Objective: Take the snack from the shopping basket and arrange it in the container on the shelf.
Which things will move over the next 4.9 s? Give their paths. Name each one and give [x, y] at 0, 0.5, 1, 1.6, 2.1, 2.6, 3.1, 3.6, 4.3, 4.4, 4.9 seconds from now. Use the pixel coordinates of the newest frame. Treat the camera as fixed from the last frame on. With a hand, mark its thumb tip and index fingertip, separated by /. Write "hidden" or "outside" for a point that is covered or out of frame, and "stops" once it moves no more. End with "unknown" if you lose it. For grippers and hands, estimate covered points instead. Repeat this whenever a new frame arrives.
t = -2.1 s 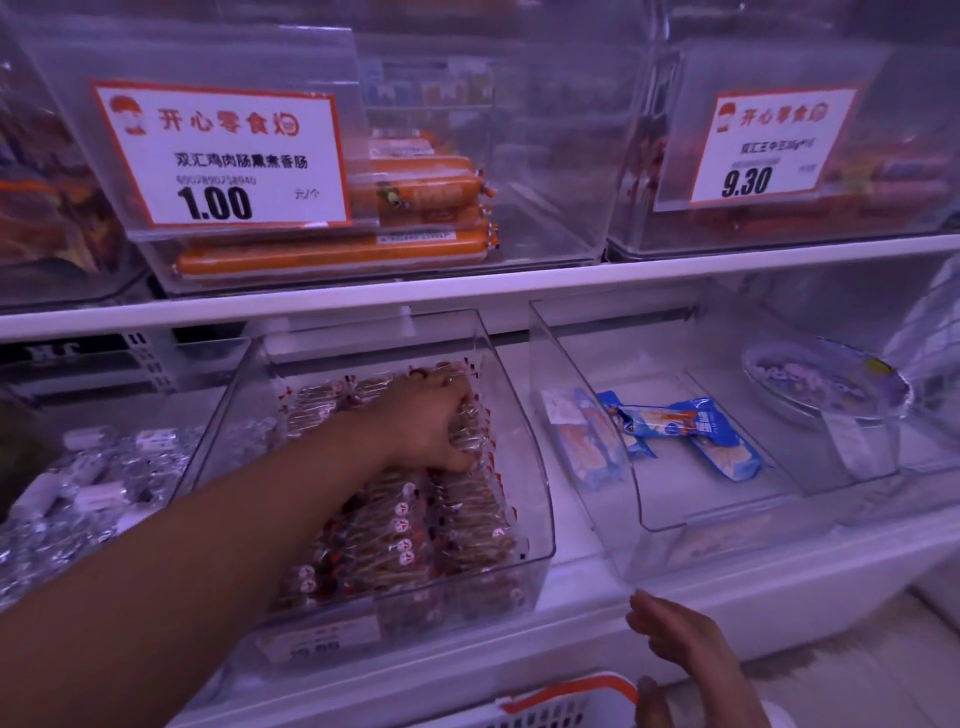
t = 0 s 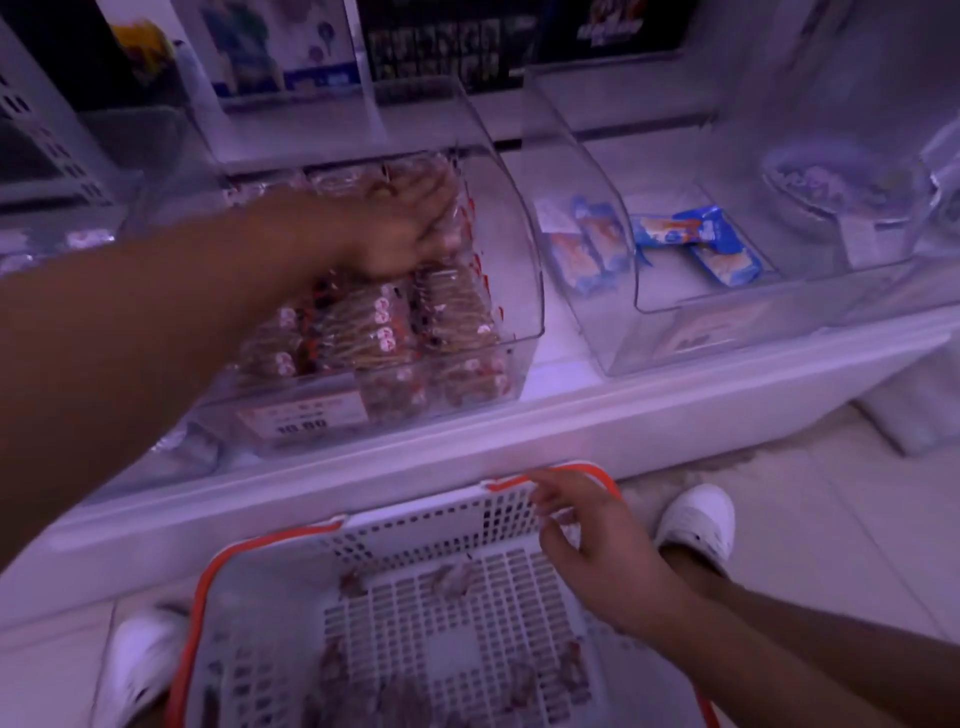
bunch of clear-wrapped brown snacks: [510, 691] [510, 691] [510, 691] [385, 696] [376, 710] [352, 723] [346, 727] [331, 707] hidden hidden [270, 638]
right hand: [554, 520]/[507, 468] [545, 520]/[520, 477] [553, 679]/[570, 649] [536, 691]/[515, 654] [530, 710]/[522, 679] outside/[456, 705] outside outside [405, 599]/[388, 554] [407, 607]/[385, 551] [436, 461]/[446, 502]

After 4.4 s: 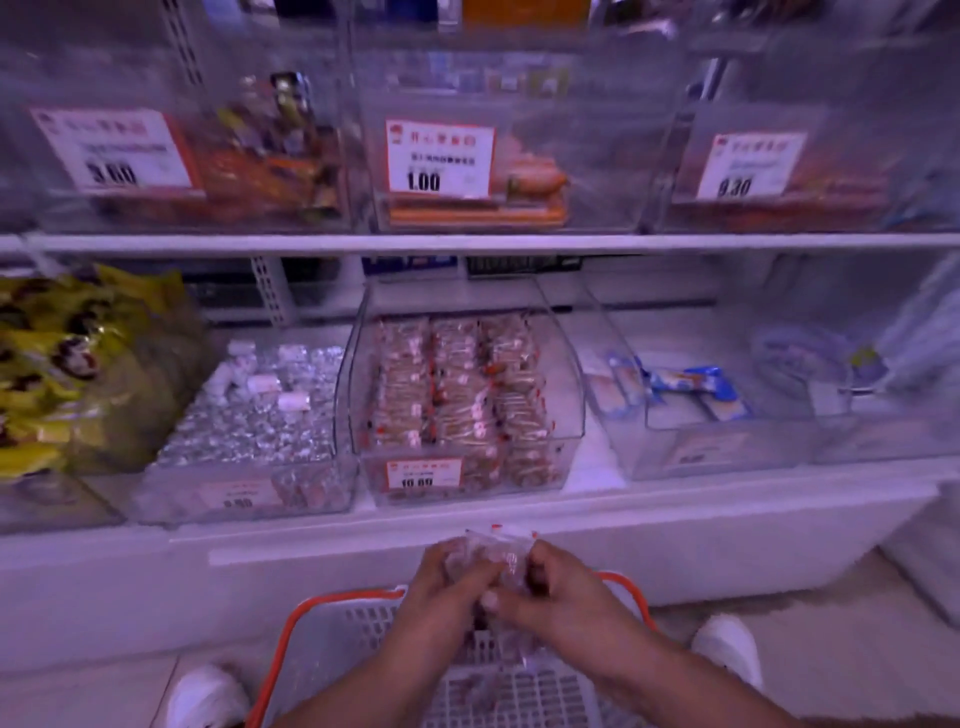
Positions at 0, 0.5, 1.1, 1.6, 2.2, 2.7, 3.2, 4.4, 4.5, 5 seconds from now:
bunch of clear-wrapped brown snacks: [499, 570] [489, 518] [469, 530] [475, 521] [481, 462] [523, 334] [538, 373] [534, 379] stops
left hand: [495, 569]/[493, 558] [464, 482]/[462, 493] [490, 493]/[472, 505] [459, 481]/[480, 500] [516, 492]/[498, 463] [543, 366]/[524, 340] [556, 418]/[550, 360] [530, 407]/[534, 376] [531, 401]/[541, 368] [542, 409]/[541, 340]
right hand: [486, 599]/[475, 560] [511, 506]/[517, 532] [484, 525]/[490, 507] [488, 512]/[479, 502] [482, 506]/[497, 443] [600, 349]/[588, 322] [678, 335]/[648, 325] [626, 355]/[614, 340] [624, 357]/[614, 340] [609, 359]/[603, 340]

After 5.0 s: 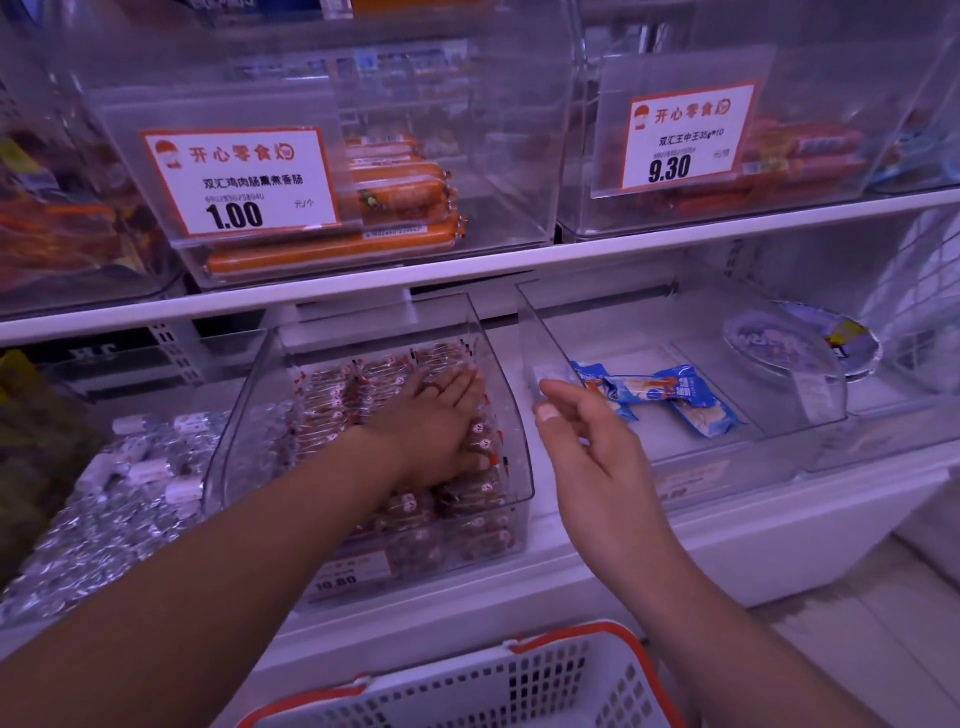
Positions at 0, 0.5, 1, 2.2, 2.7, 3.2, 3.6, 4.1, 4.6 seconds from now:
left hand: [489, 458]/[481, 371] [492, 446]/[472, 381] [473, 454]/[483, 387] outside outside outside outside outside outside
right hand: [546, 406]/[536, 381] [555, 409]/[546, 382] [553, 406]/[547, 380] outside outside outside outside outside outside

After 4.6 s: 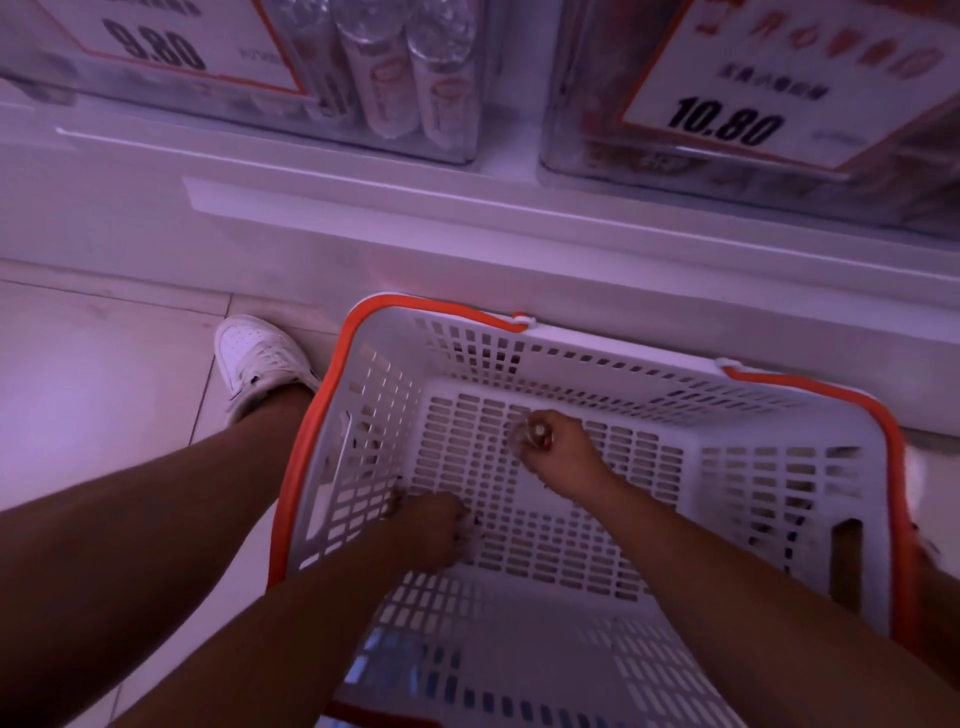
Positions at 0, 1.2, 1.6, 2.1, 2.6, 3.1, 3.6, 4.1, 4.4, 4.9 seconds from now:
bunch of clear-wrapped brown snacks: [487, 503] outside outside [898, 372] [948, 414] [902, 392] outside outside hidden outside
left hand: [471, 608]/[467, 571] outside outside [837, 319]/[772, 275] [959, 334]/outside outside/[904, 318] [903, 343]/[892, 281] unknown
right hand: [525, 447]/[522, 437] outside outside outside outside/[880, 314] [937, 329]/[856, 348] outside outside/[946, 213] outside unknown

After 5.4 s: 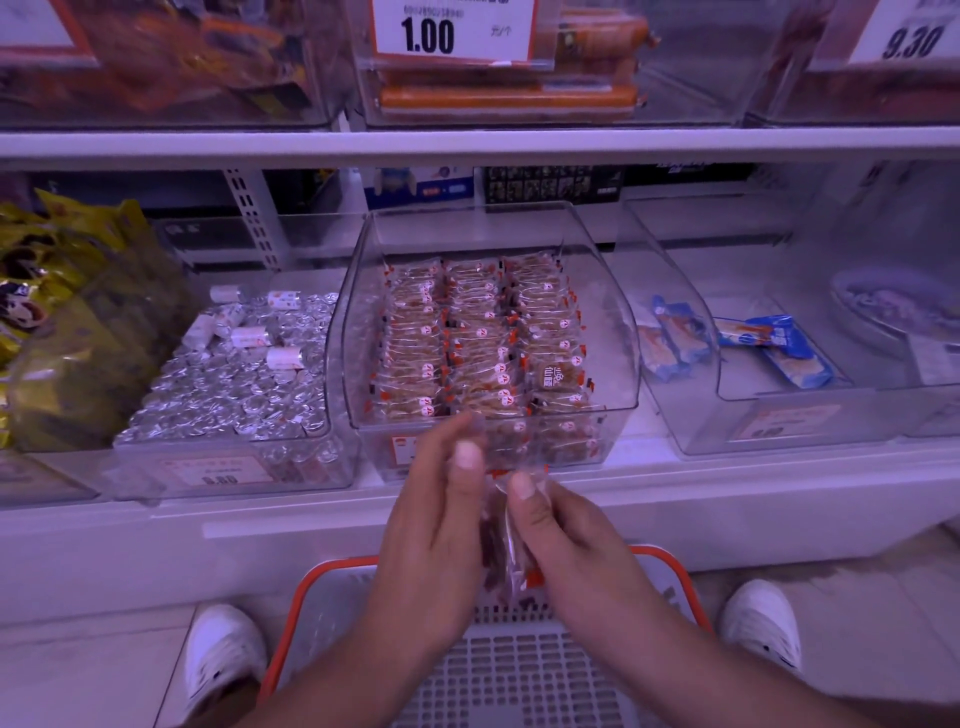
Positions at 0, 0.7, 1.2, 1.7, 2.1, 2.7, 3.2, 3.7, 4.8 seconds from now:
bunch of clear-wrapped brown snacks: [507, 528] [490, 504] [545, 439] [592, 356] [584, 379] [568, 368] [567, 386] stops
white shopping basket with orange handles: [489, 672] [489, 672] [489, 672] [489, 672] [489, 672] [489, 672] [489, 672] outside [372, 724]
left hand: [466, 440]/[494, 427] [458, 423]/[532, 438] [557, 551]/[524, 353] [596, 415]/[609, 327] [582, 404]/[604, 343] [610, 397]/[598, 347] [523, 371]/[550, 338] outside/[294, 673] outside/[326, 662]
right hand: [518, 465]/[477, 482] [482, 547]/[477, 428] [549, 499]/[537, 388] [581, 404]/[633, 264] [758, 302]/[767, 252] [676, 368]/[666, 303] [667, 384]/[647, 351] outside/[435, 720] outside

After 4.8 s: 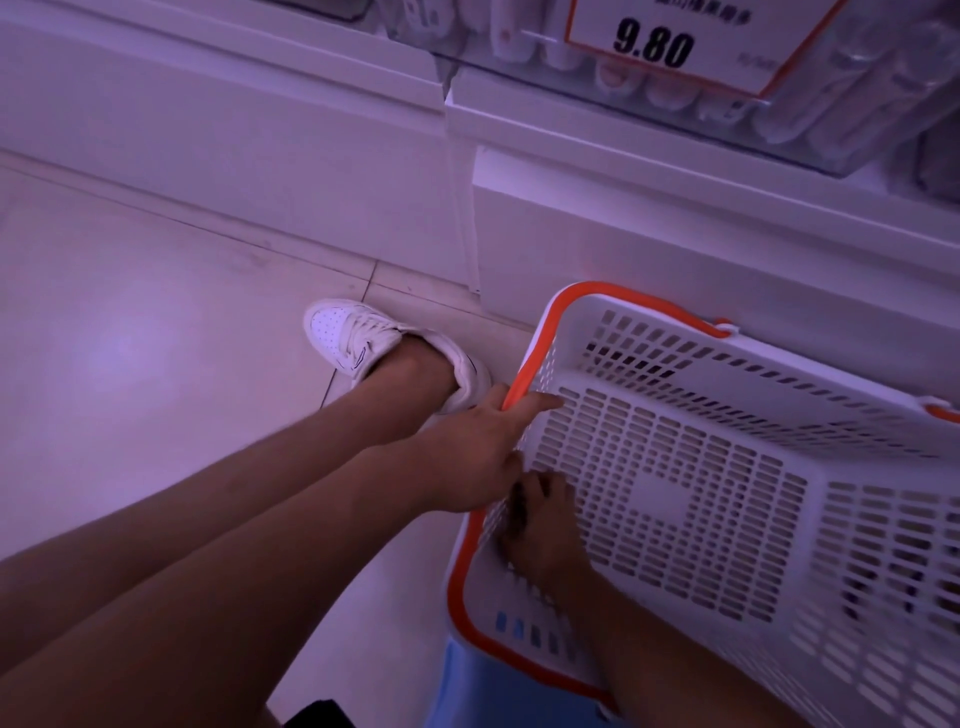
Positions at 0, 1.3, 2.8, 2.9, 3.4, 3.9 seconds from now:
small bunch of clear-wrapped brown snacks: [514, 510] hidden hidden hidden hidden outside
left hand: [515, 453]/[560, 391] outside unknown
right hand: [511, 527]/[515, 499] outside unknown

